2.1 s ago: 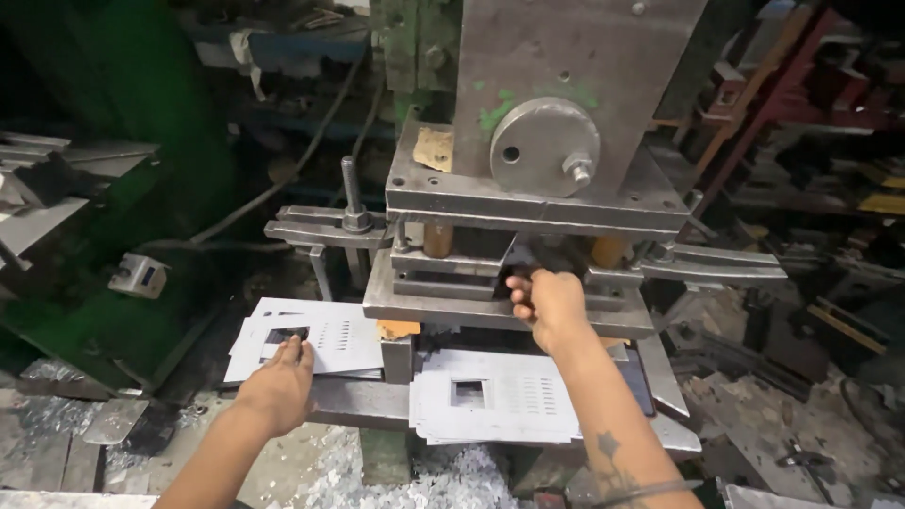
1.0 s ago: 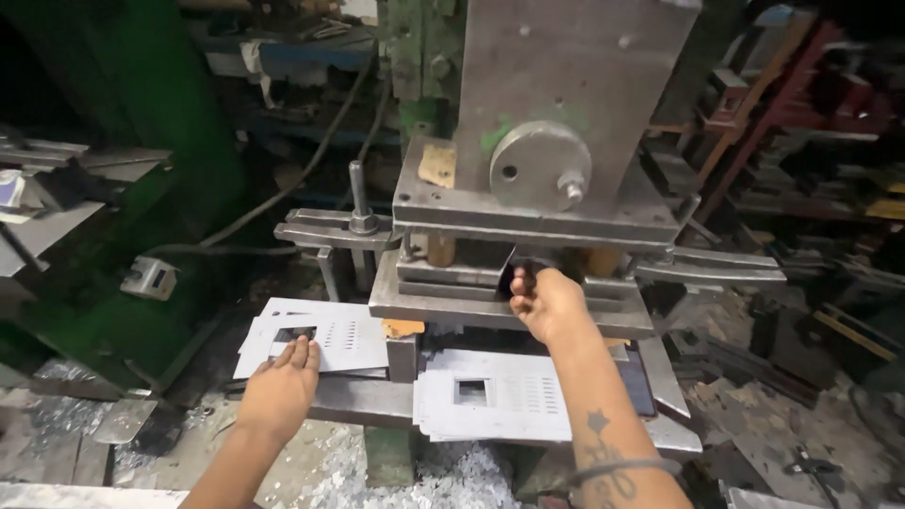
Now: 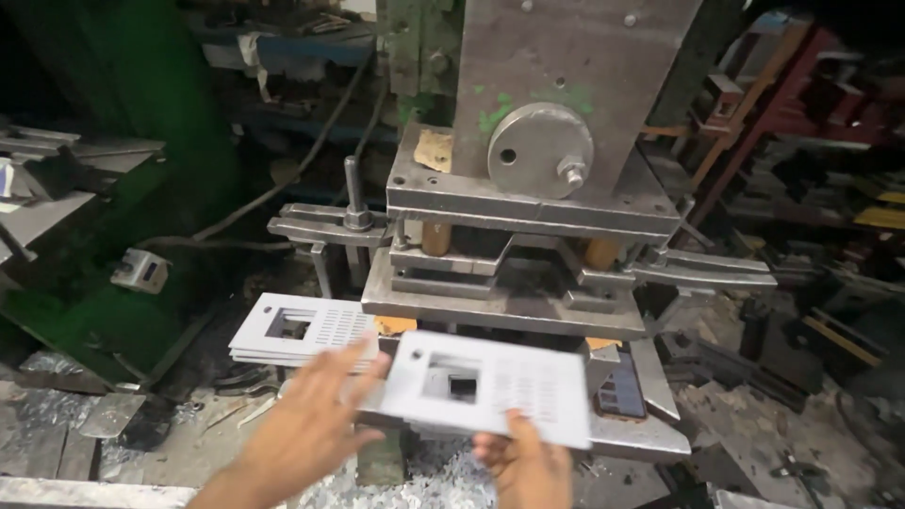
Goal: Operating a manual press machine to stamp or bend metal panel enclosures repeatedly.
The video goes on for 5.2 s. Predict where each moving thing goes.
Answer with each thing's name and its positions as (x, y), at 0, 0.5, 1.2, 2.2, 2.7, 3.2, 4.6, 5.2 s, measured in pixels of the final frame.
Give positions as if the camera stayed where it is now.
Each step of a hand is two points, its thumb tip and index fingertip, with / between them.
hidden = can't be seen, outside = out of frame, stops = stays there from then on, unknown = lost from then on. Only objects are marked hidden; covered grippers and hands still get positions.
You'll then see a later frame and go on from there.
slotted metal panel: (486, 387) (523, 280) (530, 264) (532, 273) (509, 369) (480, 369) stops
slotted metal panel: (307, 325) (307, 325) (307, 325) (316, 330) (285, 340) (453, 351) (526, 260) (527, 266)
left hand: (382, 443)/(389, 365) (311, 390)/(313, 342) (309, 394)/(311, 345) (288, 356)/(299, 352) (260, 389)/(258, 368) (435, 410)/(443, 374) (296, 378)/(304, 338) (280, 355)/(289, 350)
right hand: (509, 413)/(502, 402) (534, 319)/(516, 323) (521, 285)/(512, 277) (528, 287)/(518, 277) (539, 423)/(531, 428) (474, 398)/(460, 389) (520, 289)/(511, 283) (521, 290)/(508, 283)

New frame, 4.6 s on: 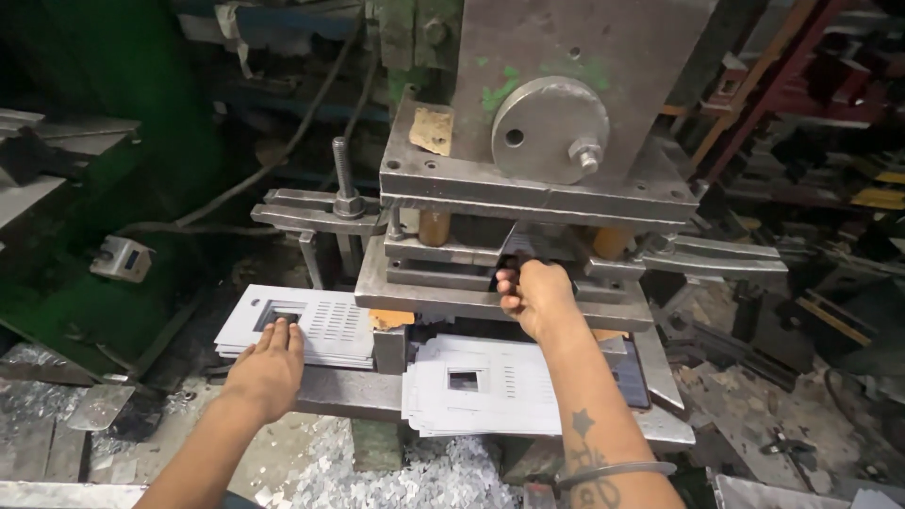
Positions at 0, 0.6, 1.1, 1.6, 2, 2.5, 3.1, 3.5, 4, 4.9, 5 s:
slotted metal panel: (534, 247) (537, 256) (513, 276) (491, 388) stops
slotted metal panel: (300, 322) (304, 321) (258, 396) (389, 397) (514, 328) (532, 254) (527, 246) (531, 247) (535, 257) (530, 240) (508, 276)
slotted metal panel: hidden hidden (297, 320) (297, 320) (297, 320) (297, 320) (297, 320) (297, 320) (295, 317) (235, 387) (236, 390)
left hand: (284, 369)/(292, 326) (266, 345)/(275, 339) (252, 442)/(246, 410) (366, 472)/(377, 428) (325, 360)/(307, 314) (302, 396)/(288, 333) (298, 395)/(286, 332) (288, 385)/(288, 332) (270, 350)/(278, 337) (238, 440)/(227, 399) (230, 437)/(220, 404)
right hand: (522, 275)/(512, 268) (523, 275)/(510, 268) (531, 291)/(522, 299) (456, 438)/(448, 411) (538, 347)/(527, 340) (513, 266)/(500, 276) (519, 271)/(509, 267) (523, 272)/(514, 267) (526, 272)/(514, 266) (527, 249)/(521, 252) (533, 302)/(525, 308)

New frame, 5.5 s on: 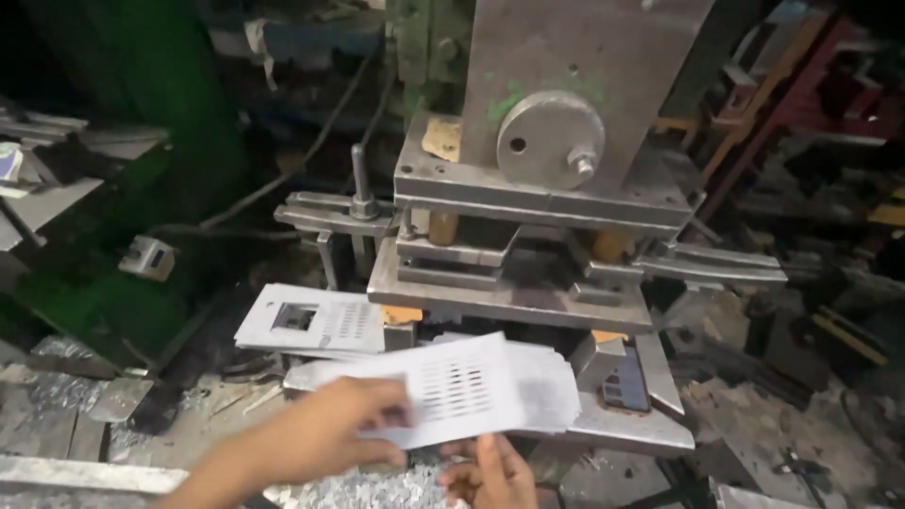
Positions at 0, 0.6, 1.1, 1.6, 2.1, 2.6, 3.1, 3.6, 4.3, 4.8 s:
slotted metal panel: (421, 394) (500, 389) (531, 258) (531, 256) (527, 252) (531, 253) (529, 258) (523, 256) (489, 363) (489, 363)
slotted metal panel: (311, 318) (311, 318) (311, 318) (311, 318) (311, 318) (311, 318) (311, 318) (302, 347) (452, 403) (534, 260)
left hand: (405, 466)/(414, 421) (373, 377)/(372, 357) (313, 392)/(308, 336) (317, 393)/(310, 338) (311, 387)/(305, 334) (312, 390)/(309, 337) (287, 362)/(306, 338) (283, 395)/(287, 363) (428, 455)/(436, 405) (323, 390)/(312, 329)
right hand: (483, 434)/(463, 433) (520, 417)/(512, 405) (516, 291)/(502, 296) (525, 281)/(516, 277) (526, 284)/(516, 276) (518, 280)/(509, 280) (520, 284)/(510, 282) (527, 279)/(521, 290) (465, 421)/(464, 411) (530, 298)/(521, 298)

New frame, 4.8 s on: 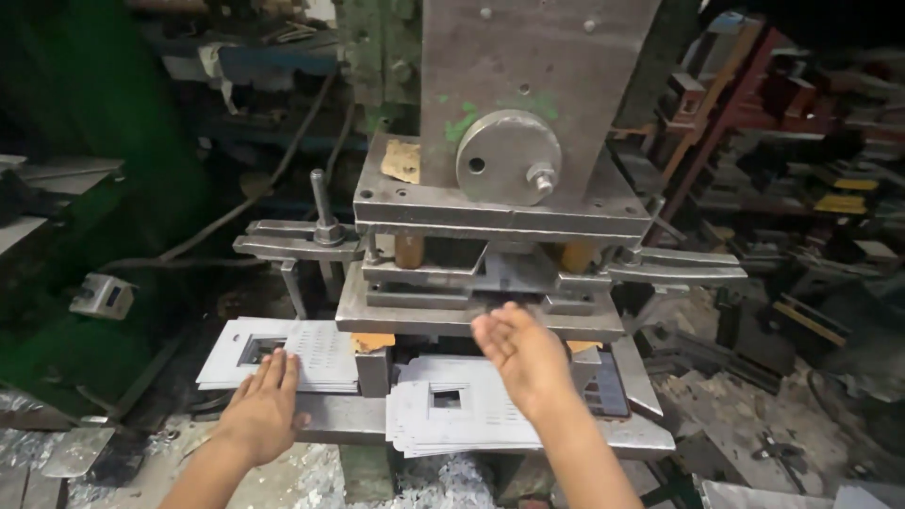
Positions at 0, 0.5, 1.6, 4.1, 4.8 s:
slotted metal panel: (512, 274) (507, 270) (510, 277) (472, 403) (472, 403)
slotted metal panel: (280, 352) (280, 352) (280, 352) (323, 346) (519, 271)
left hand: (303, 418)/(288, 355) (303, 418)/(288, 356) (262, 387)/(297, 352) (214, 386)/(248, 387) (318, 392)/(337, 393)
right hand: (511, 312)/(501, 312) (502, 292)/(486, 298) (505, 294)/(489, 295) (442, 469)/(432, 467) (512, 291)/(503, 282)

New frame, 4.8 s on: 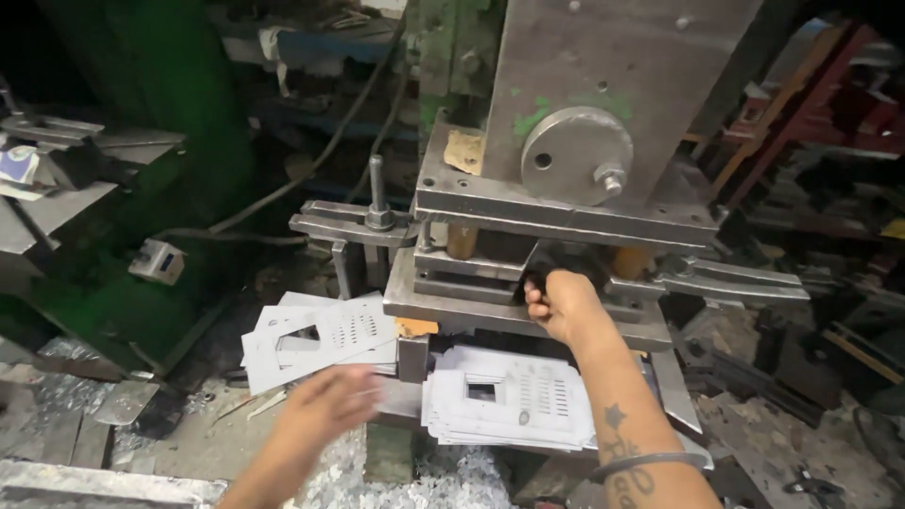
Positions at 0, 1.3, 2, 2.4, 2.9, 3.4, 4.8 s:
slotted metal panel: (554, 266) (551, 264) (532, 278) (504, 390) stops
slotted metal panel: (320, 339) (320, 339) (310, 337) (295, 336) (542, 270) (549, 262) (534, 275)
slotted metal panel: hidden hidden hidden hidden (320, 331) (320, 331) (239, 370)
left hand: (353, 369)/(370, 371) (299, 393)/(298, 356) (239, 380)/(243, 378) (210, 400)/(223, 400) (444, 306)/(461, 311) (310, 378)/(324, 372) (137, 416)/(151, 420)
right hand: (546, 285)/(538, 276) (539, 291)/(530, 284) (548, 290)/(538, 297) (539, 433)/(517, 453) (539, 284)/(525, 290) (541, 288)/(532, 278) (547, 289)/(538, 292)

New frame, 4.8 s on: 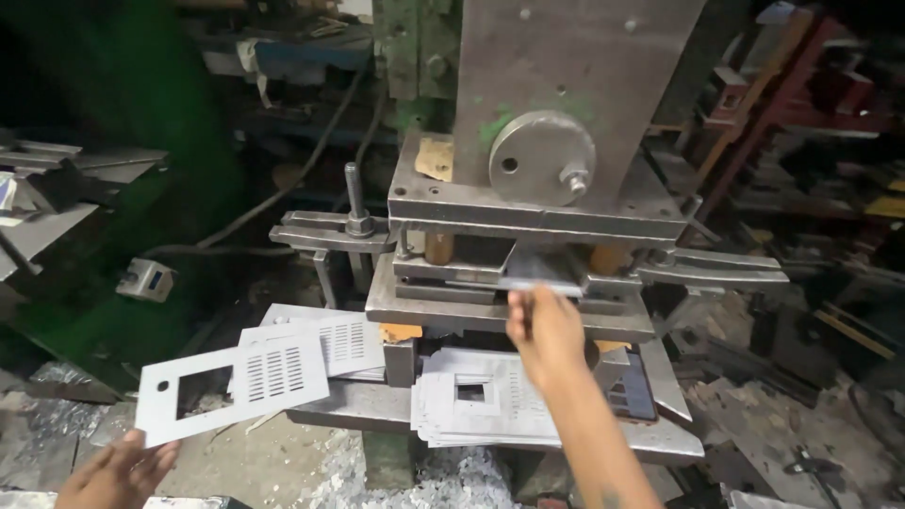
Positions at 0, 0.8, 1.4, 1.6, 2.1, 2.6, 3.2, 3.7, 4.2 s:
slotted metal panel: (520, 277) (497, 398) (497, 398) (497, 398) (497, 398) hidden hidden hidden hidden
slotted metal panel: (233, 385) (541, 272) (541, 263) (540, 262) (536, 279) (517, 370) (498, 396) stops
slotted metal panel: (318, 341) (318, 341) (318, 341) (309, 352) (257, 375) (295, 351) (542, 257) (546, 263) (539, 273)
left hand: (133, 437)/(147, 439) (417, 320)/(441, 324) (205, 397)/(209, 403) (236, 376)/(242, 390) (161, 413)/(175, 417) (181, 388)/(203, 386) (410, 349)/(426, 342) (219, 406)/(231, 405) (237, 381)/(246, 393)
right hand: (535, 290)/(526, 293) (519, 284)/(507, 292) (527, 287)/(521, 281) (526, 289)/(519, 283) (532, 288)/(524, 277) (550, 408)/(538, 410) (530, 269)/(518, 279) (534, 288)/(526, 281) (532, 291)/(518, 285)

